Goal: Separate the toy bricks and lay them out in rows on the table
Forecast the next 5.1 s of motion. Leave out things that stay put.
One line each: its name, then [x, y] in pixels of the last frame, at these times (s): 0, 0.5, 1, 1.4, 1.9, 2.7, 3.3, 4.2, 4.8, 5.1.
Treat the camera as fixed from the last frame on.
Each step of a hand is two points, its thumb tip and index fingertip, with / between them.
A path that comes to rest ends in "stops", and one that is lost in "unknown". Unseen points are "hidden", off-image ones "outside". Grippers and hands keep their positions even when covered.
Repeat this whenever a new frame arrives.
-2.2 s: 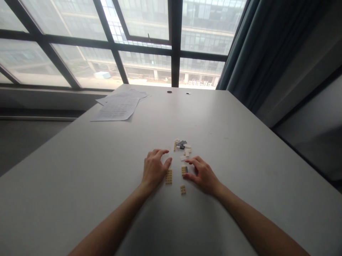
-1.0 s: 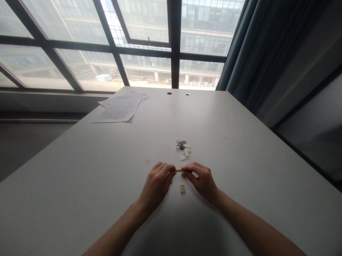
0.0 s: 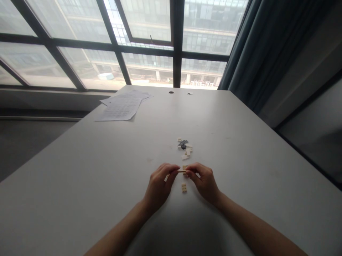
long thin tan brick: [182, 171] [164, 166] [160, 176] [160, 175] [167, 175] [163, 175] hidden hidden hidden hidden
left hand: [176, 172]/[179, 171] [161, 170]/[163, 170] [160, 184]/[163, 175] [153, 181]/[161, 177] [165, 183]/[167, 180] [161, 179]/[161, 165] [174, 181]/[177, 165] [170, 182]/[171, 166] stops
right hand: [187, 172]/[186, 172] [186, 178]/[182, 172] [176, 194]/[173, 188] [168, 207]/[166, 186] [168, 208]/[166, 186] [167, 209]/[166, 191] [177, 187]/[175, 182] [173, 197]/[170, 187] stops

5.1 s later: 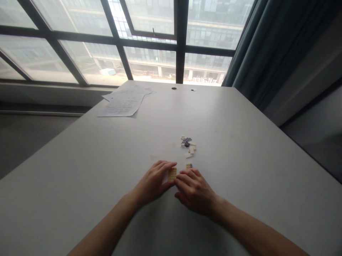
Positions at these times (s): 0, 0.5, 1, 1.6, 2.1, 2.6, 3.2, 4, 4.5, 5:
small tan brick: hidden hidden [188, 187] [188, 187] [188, 187] [188, 187] [188, 187] [185, 182] [177, 167] [191, 182]
smooth white tile: [189, 155] [189, 155] [189, 155] [186, 155] [193, 169] [194, 167] [202, 170] [197, 190] [185, 201] [182, 202]
left hand: [173, 180]/[176, 165] [173, 183]/[177, 164] [178, 163]/[180, 159] [182, 156]/[182, 156] [189, 165]/[189, 173] [191, 164]/[190, 166] [183, 173]/[183, 171] [184, 183]/[185, 180] [175, 170]/[175, 165] [190, 184]/[190, 180]
right hand: [176, 195]/[174, 186] [183, 183]/[181, 174] [199, 162]/[193, 156] [202, 160]/[198, 156] [196, 164]/[194, 158] [195, 171]/[193, 161] [198, 176]/[199, 167] [196, 196]/[194, 185] [181, 210]/[181, 196] [202, 183]/[201, 175]

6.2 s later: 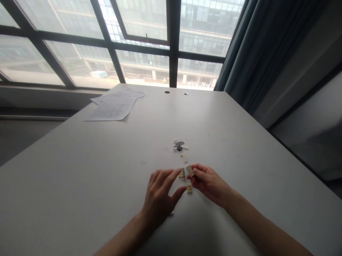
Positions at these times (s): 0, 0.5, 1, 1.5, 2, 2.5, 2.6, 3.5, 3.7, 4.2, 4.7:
wide white studded brick: [189, 171] [185, 182] [187, 186] [195, 176] [193, 175] stops
narrow white brick: [185, 149] [185, 149] [185, 149] [185, 149] [185, 149] [185, 149] [185, 149] [187, 171] [187, 176] [188, 182] [179, 229]
left hand: [182, 186]/[181, 171] [181, 186]/[183, 179] [181, 194]/[186, 194] [184, 193]/[186, 194] [191, 207]/[193, 196] [178, 176]/[179, 170] [174, 168]/[174, 164] [184, 180]/[185, 171] [184, 181]/[186, 175] [188, 184]/[188, 186] [182, 178]/[183, 177]
right hand: [193, 169]/[189, 169] [188, 180]/[187, 180] [189, 184]/[189, 178] [198, 171]/[193, 170] [193, 178]/[191, 170] [196, 167]/[194, 160] [195, 162]/[192, 155] [190, 175]/[191, 173] [187, 185]/[191, 181] [190, 179]/[193, 181] [186, 181]/[187, 174]

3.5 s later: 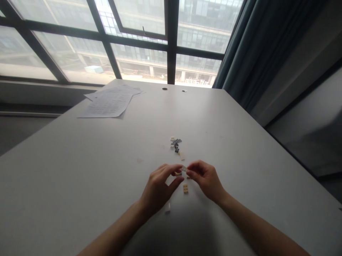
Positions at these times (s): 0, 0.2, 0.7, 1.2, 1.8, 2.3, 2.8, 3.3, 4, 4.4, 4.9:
small tan brick: [185, 189] [185, 189] [185, 189] [185, 189] [185, 189] [189, 196] [187, 198] stops
narrow white brick: [184, 169] [184, 174] [185, 180] [176, 226] [188, 196] [195, 181] [197, 177] [189, 187] stops
narrow gray brick: [178, 141] [178, 141] [178, 141] [178, 141] [178, 141] [178, 141] [178, 141] [178, 141] [180, 142] [182, 168] [185, 184]
left hand: [181, 177]/[182, 169] [181, 179]/[183, 173] [185, 182]/[185, 183] [179, 175]/[180, 175] [179, 183]/[182, 182] [188, 201]/[189, 201] [188, 205]/[188, 206] [186, 195]/[183, 196] [184, 192]/[182, 194] [175, 178]/[179, 169] [181, 186]/[183, 182]
right hand: [187, 172]/[189, 171] [184, 183]/[189, 179] [187, 176]/[190, 179] [183, 178]/[184, 172] [183, 233]/[185, 232] [199, 183]/[199, 180] [199, 184]/[201, 183] [191, 188]/[191, 187] [182, 143]/[180, 142] [186, 168]/[185, 168] [187, 175]/[188, 188]

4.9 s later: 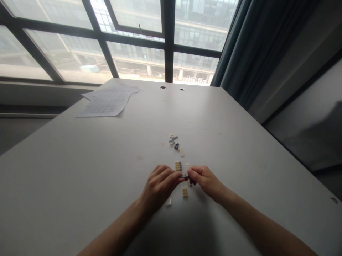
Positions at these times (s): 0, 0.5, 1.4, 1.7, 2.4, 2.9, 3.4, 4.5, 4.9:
wide white studded brick: [188, 167] [188, 167] [188, 167] [188, 167] [188, 167] [188, 167] hidden [186, 179] [186, 179]
narrow gray brick: [185, 178] [188, 184] [194, 181] [194, 180] [195, 180] [195, 180] [195, 180] [193, 179] [193, 178]
left hand: [181, 180]/[182, 177] [183, 185]/[185, 185] [191, 198]/[193, 188] [191, 198]/[193, 188] [192, 200]/[194, 187] [184, 179]/[186, 171] [189, 170]/[188, 167] [186, 184]/[185, 179] [187, 184]/[186, 179]
right hand: [187, 170]/[188, 182] [189, 189]/[187, 183] [196, 186]/[194, 181] [195, 186]/[194, 179] [194, 185]/[193, 176] [195, 185]/[193, 177] [193, 186]/[192, 176] stops

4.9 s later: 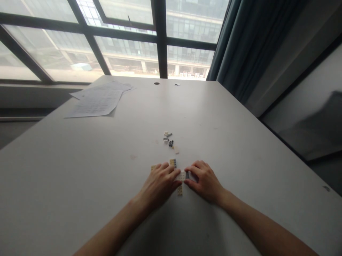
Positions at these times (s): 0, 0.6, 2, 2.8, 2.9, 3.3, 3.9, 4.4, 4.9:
left hand: [182, 181]/[180, 176] [171, 173]/[171, 169] [164, 203]/[162, 195] stops
right hand: [186, 181]/[185, 172] [186, 179]/[186, 171] [180, 196]/[179, 189] [179, 196]/[178, 190] [179, 195]/[178, 190] [180, 196]/[178, 189] [180, 196]/[178, 189] [185, 161]/[182, 153] [179, 153]/[176, 148]

